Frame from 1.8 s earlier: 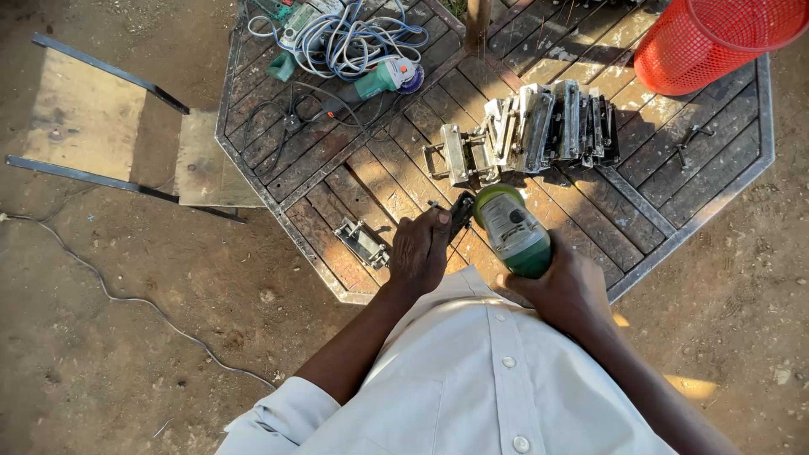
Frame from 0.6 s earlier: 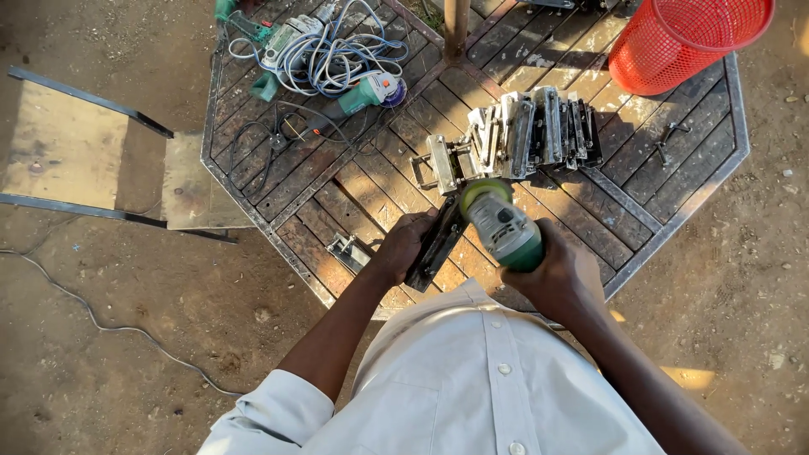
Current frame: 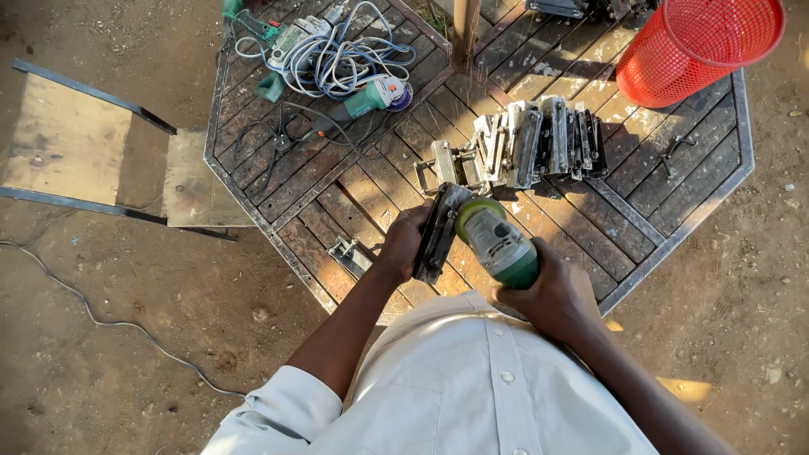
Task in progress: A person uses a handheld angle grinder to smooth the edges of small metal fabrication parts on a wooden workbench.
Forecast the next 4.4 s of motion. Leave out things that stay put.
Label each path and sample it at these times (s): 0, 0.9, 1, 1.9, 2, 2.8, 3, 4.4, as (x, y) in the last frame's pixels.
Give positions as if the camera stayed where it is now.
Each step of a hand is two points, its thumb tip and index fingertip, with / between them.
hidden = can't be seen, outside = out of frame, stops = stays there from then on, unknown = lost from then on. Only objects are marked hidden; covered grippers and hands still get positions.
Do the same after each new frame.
green angle grinder with yellow disc: (501, 246) (491, 260) (489, 258) (506, 248) (506, 245) (503, 262) (506, 254) (474, 241)
rectangular metal bracket with bolts: (439, 233) (430, 183) (429, 178) (423, 166) (422, 168) (425, 165) (432, 166) (402, 177)
left hand: (434, 199)/(443, 214) (408, 163)/(432, 168) (404, 157)/(430, 157) (389, 161)/(405, 146) (392, 165)/(408, 150) (389, 156)/(410, 145) (399, 163)/(418, 148) (370, 184)/(386, 172)
right hand: (499, 294)/(520, 257) (489, 308)/(505, 268) (489, 308)/(504, 270) (491, 296)/(503, 271) (490, 292)/(502, 267) (488, 315)/(502, 283) (485, 304)/(492, 272) (470, 300)/(470, 269)

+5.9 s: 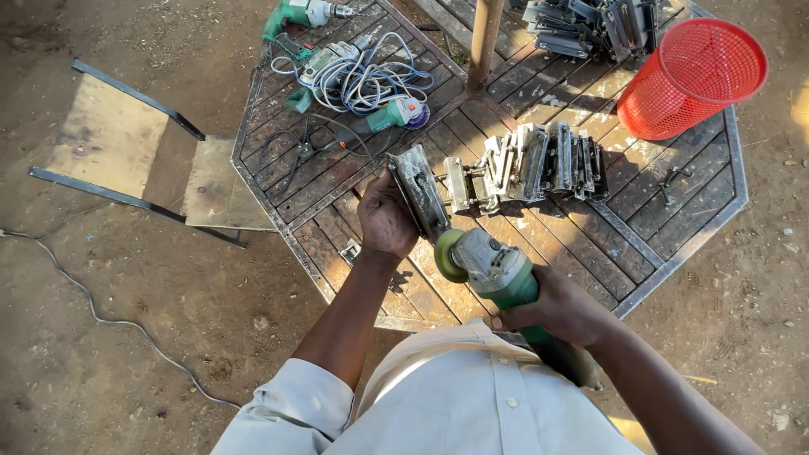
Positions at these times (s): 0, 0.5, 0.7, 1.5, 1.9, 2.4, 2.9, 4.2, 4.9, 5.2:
green angle grinder with yellow disc: (497, 270) (496, 268) (502, 270) (509, 236) (515, 221) (518, 205) (530, 202) (519, 232) (523, 238) (511, 234)
rectangular metal bracket with bolts: (418, 192) (426, 193) (426, 204) (458, 229) (463, 229) (468, 235) (465, 224) (423, 257) (431, 265) (431, 218)
left hand: (390, 178)/(402, 174) (409, 165)/(414, 168) (404, 177)/(412, 179) (411, 182)/(452, 207) (415, 184)/(451, 206) (440, 187)/(468, 208) (441, 171)/(469, 199) (396, 246)/(387, 260) (450, 272)/(434, 268) (416, 186)/(435, 201)
right hand: (495, 329)/(503, 299) (494, 318)/(512, 277) (488, 319)/(521, 270) (496, 280)/(523, 251) (504, 267)/(531, 234) (500, 247)/(534, 218) (507, 246)/(539, 217) (508, 271)/(533, 247) (509, 273)/(535, 253) (497, 272)/(525, 247)

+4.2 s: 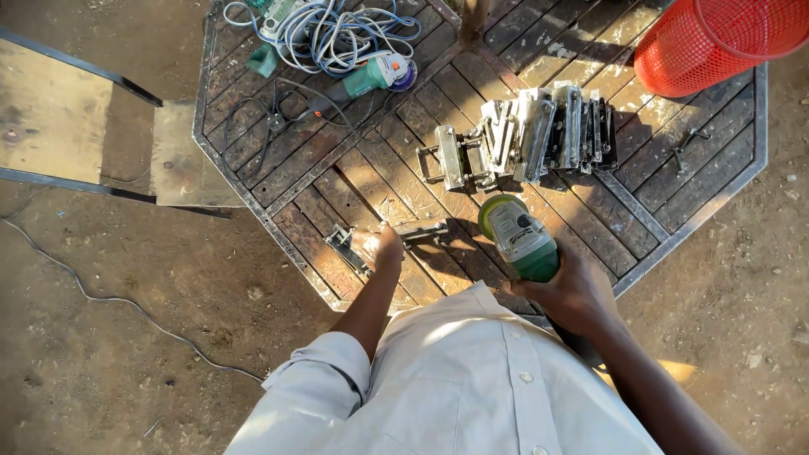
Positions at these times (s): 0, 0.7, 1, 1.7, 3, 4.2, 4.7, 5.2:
green angle grinder with yellow disc: (522, 240) (526, 245) (512, 241) (512, 235) (525, 208) (537, 210) (547, 216) (549, 211)
rectangular metal bracket with bolts: (416, 234) (425, 248) (422, 220) (456, 219) (451, 226) (458, 249) (475, 259) (479, 256)
left hand: (387, 224)/(379, 238) (444, 256)/(428, 249) (403, 183)/(426, 198) (442, 172)/(467, 191) (439, 180)/(455, 206) (457, 199)/(462, 229) (478, 210)/(481, 242) (473, 208)/(482, 240)
right hand: (509, 287)/(537, 254) (510, 288)/(539, 259) (497, 288)/(528, 254) (500, 285)/(519, 246) (514, 265)/(544, 230) (521, 262)/(552, 215) (529, 273)/(561, 232) (529, 262)/(560, 229)

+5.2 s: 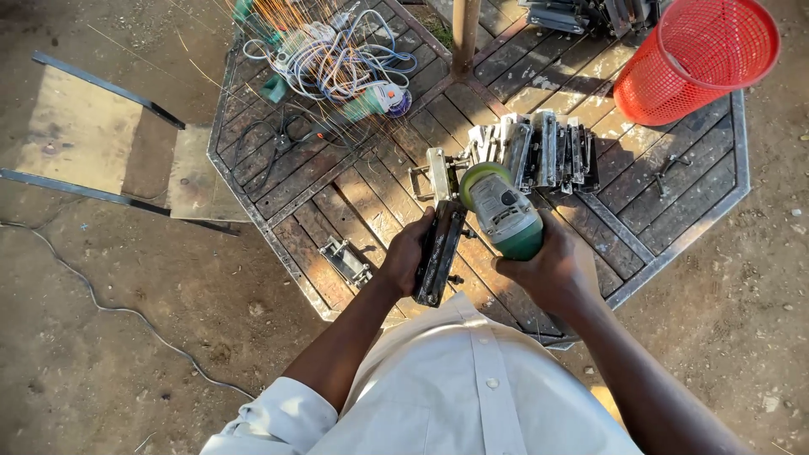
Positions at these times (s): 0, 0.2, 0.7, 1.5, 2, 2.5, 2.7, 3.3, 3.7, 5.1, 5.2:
green angle grinder with yellow disc: (507, 215) (506, 218) (511, 220) (514, 236) (518, 268) (514, 272) (500, 265) (454, 268) (436, 266) (474, 265) (480, 275)
rectangular metal bracket with bolts: (440, 253) (446, 255) (446, 259) (444, 271) (436, 205) (427, 197) (432, 209) (415, 205) (389, 206) (406, 184) (406, 192)
left hand: (435, 208)/(443, 238) (445, 206)/(453, 236) (440, 207)/(445, 242) (432, 229)/(444, 250) (398, 216)/(404, 198) (383, 210)/(383, 195) (400, 220)/(401, 197) (385, 229)/(391, 195) (359, 226)/(365, 187) (370, 192)/(373, 184) (376, 186)/(387, 180)
right hand: (489, 262)/(519, 232) (490, 268)/(524, 233) (502, 273)/(526, 235) (514, 291)/(531, 244) (512, 329)/(515, 298) (502, 338)/(504, 299) (490, 331)/(492, 298) (431, 346)/(436, 301) (412, 332)/(421, 298) (461, 314)/(478, 291) (462, 322)/(479, 298)

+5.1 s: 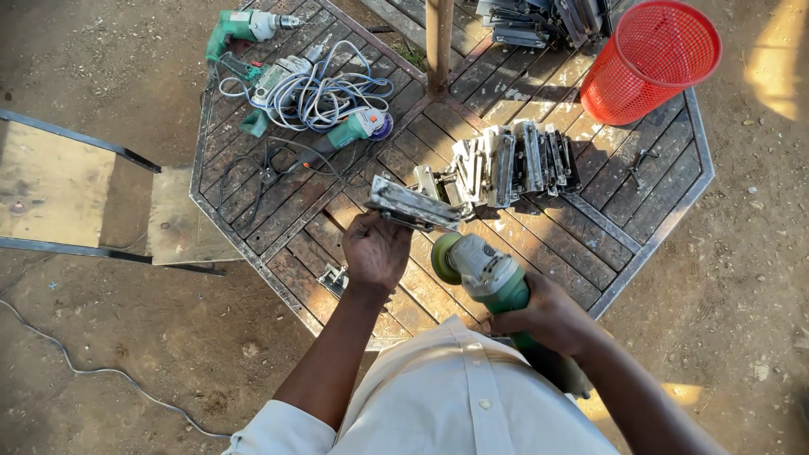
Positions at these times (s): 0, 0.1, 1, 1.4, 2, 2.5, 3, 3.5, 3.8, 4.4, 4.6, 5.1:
green angle grinder with yellow disc: (490, 276) (497, 285) (529, 285) (491, 296) (473, 297) (475, 275) (475, 280) (500, 279) (496, 266) (487, 268) (481, 284) (477, 287)
rectangular metal bracket with bolts: (413, 205) (413, 212) (441, 220) (451, 223) stops
rectangular metal bracket with bolts: (335, 281) (335, 281) (335, 281) (349, 292) (368, 262) (408, 287) (412, 291) (398, 257) (416, 251) (414, 240) (411, 235) (421, 250)
left hand: (377, 216)/(380, 208) (382, 210)/(391, 203) (365, 272)/(340, 270) (364, 287)/(328, 290) (350, 252)/(370, 250) (395, 270)/(408, 273) (406, 270)/(417, 274) (381, 238)/(399, 246) (411, 220)/(420, 217) (400, 220)/(404, 211) (400, 218)/(402, 207) (380, 223)/(395, 220)
right hand: (486, 327)/(497, 301) (489, 334)/(499, 308) (522, 333)/(527, 303) (489, 345)/(496, 306) (469, 347)/(489, 311) (463, 325)/(492, 295) (471, 331)/(495, 295) (486, 335)/(499, 297) (481, 334)/(481, 294) (479, 326)/(486, 287) (482, 340)/(489, 296) (484, 337)/(497, 288)

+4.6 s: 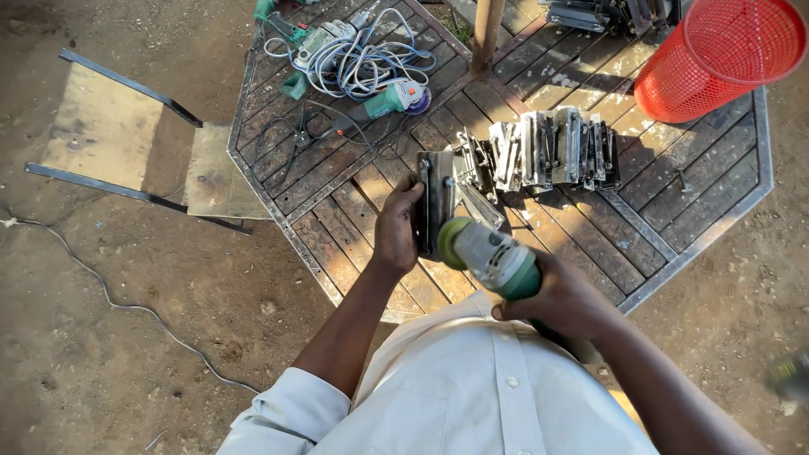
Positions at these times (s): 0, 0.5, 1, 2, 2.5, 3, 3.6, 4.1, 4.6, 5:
green angle grinder with yellow disc: (499, 262) (495, 264) (507, 247) (517, 227) (501, 250) (496, 260) (499, 256) (505, 257) (507, 262) (496, 253)
rectangular metal bracket with bolts: (435, 205) (443, 222) (451, 244) (449, 247) (456, 227) (429, 204) (417, 210) (400, 241) (423, 265) (412, 235)
left hand: (427, 186)/(430, 176) (406, 189)/(421, 191) (411, 206)/(443, 211) (458, 222)/(458, 233) (431, 180)/(447, 190) (431, 175)/(430, 183) (404, 190)/(405, 199) (391, 253)/(387, 262) (424, 271)/(410, 251) (426, 214)/(411, 212)
right hand: (493, 316)/(506, 275) (496, 314)/(516, 268) (500, 294)/(528, 259) (507, 275)/(536, 243) (497, 298)/(523, 260) (501, 308)/(523, 267) (508, 302)/(524, 264) (509, 302)/(527, 264) (509, 303)/(526, 265) (489, 298)/(513, 260)

